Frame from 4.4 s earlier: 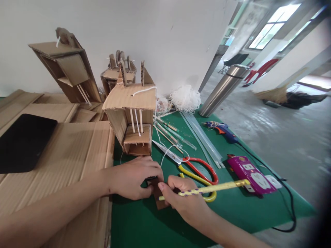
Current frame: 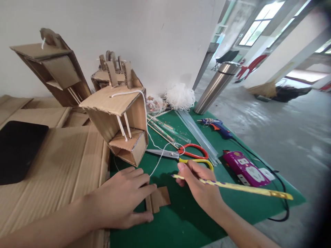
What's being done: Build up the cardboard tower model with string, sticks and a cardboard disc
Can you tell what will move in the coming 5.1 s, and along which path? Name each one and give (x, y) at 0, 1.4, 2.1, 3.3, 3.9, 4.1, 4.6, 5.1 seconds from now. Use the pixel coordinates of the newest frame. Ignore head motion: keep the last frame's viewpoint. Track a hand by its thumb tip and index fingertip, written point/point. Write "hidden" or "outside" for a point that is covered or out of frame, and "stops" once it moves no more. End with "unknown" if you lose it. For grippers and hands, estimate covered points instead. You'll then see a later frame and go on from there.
yellow pencil with purple dots: (230, 186) (207, 174) (206, 171) (206, 174) (205, 174) (205, 171) stops
right hand: (177, 163)/(182, 182) (165, 171)/(182, 187) (166, 172)/(186, 185) (163, 173)/(178, 188) (165, 172)/(181, 187) (167, 171)/(183, 185) (167, 172)/(185, 184) (168, 174)/(186, 185)

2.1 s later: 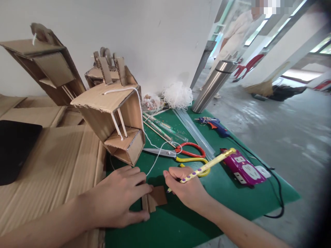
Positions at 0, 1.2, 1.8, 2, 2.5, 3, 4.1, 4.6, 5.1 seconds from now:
right hand: (163, 171)/(182, 184) (159, 172)/(174, 186) (162, 171)/(177, 186) (163, 170)/(179, 184) (163, 171)/(181, 183) (164, 173)/(182, 183) (164, 171)/(181, 183) (164, 172)/(181, 184) (166, 165)/(178, 183)

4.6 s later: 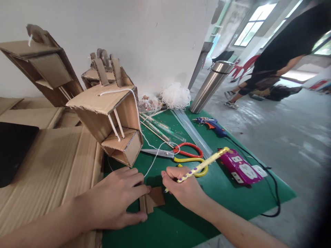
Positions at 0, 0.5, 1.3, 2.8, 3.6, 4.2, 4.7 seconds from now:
yellow pencil with purple dots: (198, 169) (201, 167) (207, 178) (194, 184) (192, 183) (189, 178) (206, 181)
small brown cardboard piece: (153, 199) (152, 199) (153, 198) (155, 194) stops
left hand: (145, 216)/(148, 195) (145, 215)/(148, 195) (148, 207)/(148, 204) (140, 216)/(147, 210) (140, 217)/(147, 212) (141, 216)/(148, 211) (125, 215)/(146, 211)
right hand: (162, 173)/(179, 184) (164, 166)/(176, 184) (160, 166)/(170, 182) (154, 173)/(160, 187) (153, 174)/(160, 188) (153, 173)/(161, 189) (164, 164)/(161, 184)

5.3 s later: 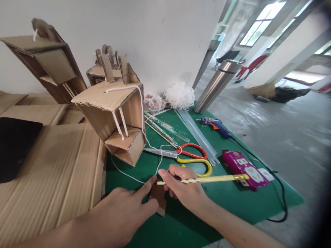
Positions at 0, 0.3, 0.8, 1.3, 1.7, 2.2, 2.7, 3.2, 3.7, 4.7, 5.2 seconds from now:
yellow pencil with purple dots: (202, 180) (201, 180) (198, 177) (195, 174) (192, 172) (199, 168) (229, 199) (217, 193) (213, 192) (205, 184) (204, 183)
left hand: (125, 215)/(155, 206) (127, 213)/(150, 207) (126, 212)/(151, 206) (126, 211)/(154, 205) (124, 212)/(153, 206) (121, 207)/(145, 201) (153, 219)/(151, 213) (153, 218)/(154, 212) (155, 217)/(155, 211) (157, 215)/(156, 211) (158, 215)/(154, 213)
right hand: (159, 170)/(172, 188) (159, 171)/(172, 188) (158, 171)/(171, 189) (156, 171)/(170, 189) (157, 170)/(171, 188) (165, 160)/(174, 180) (178, 173)/(171, 196) (167, 174)/(178, 195) (165, 176)/(178, 195) (164, 178)/(178, 196) (165, 179)/(182, 196)

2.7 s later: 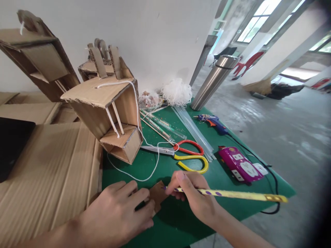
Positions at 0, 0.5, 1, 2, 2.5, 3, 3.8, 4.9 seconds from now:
yellow pencil with purple dots: (223, 194) (212, 188) (209, 187) (201, 180) (200, 179) (202, 176) (212, 187) (202, 183)
left hand: (150, 216)/(147, 210) (150, 215)/(151, 209) (152, 213)/(152, 208) (153, 212)/(152, 208) (154, 212)/(151, 209) (149, 210)/(150, 209) (144, 210)/(147, 207) (144, 211)/(146, 209)
right hand: (174, 169)/(168, 193) (164, 171)/(175, 191) (161, 173)/(175, 191) (161, 176)/(174, 193) (161, 176)/(178, 193) (166, 168)/(174, 189) (164, 174)/(182, 192) (160, 179)/(176, 198)

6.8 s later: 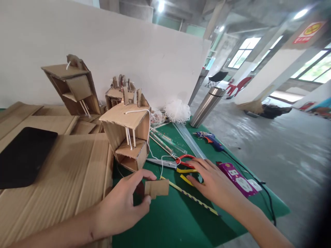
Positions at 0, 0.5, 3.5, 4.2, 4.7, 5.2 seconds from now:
small brown cardboard piece: (157, 188) (155, 195) (141, 129) (138, 128) stops
scissors with red and yellow handles: (178, 167) (179, 167) (162, 159) stops
left hand: (145, 196)/(153, 181) (143, 192)/(148, 188) (157, 129)/(140, 115) (156, 129)/(139, 115) (150, 127)/(136, 113) (152, 127)/(135, 114)
right hand: (189, 174)/(184, 165) (195, 174)/(187, 170) (143, 171)/(145, 173) (161, 182)/(152, 176) (157, 186)/(149, 177) (153, 185)/(150, 181)

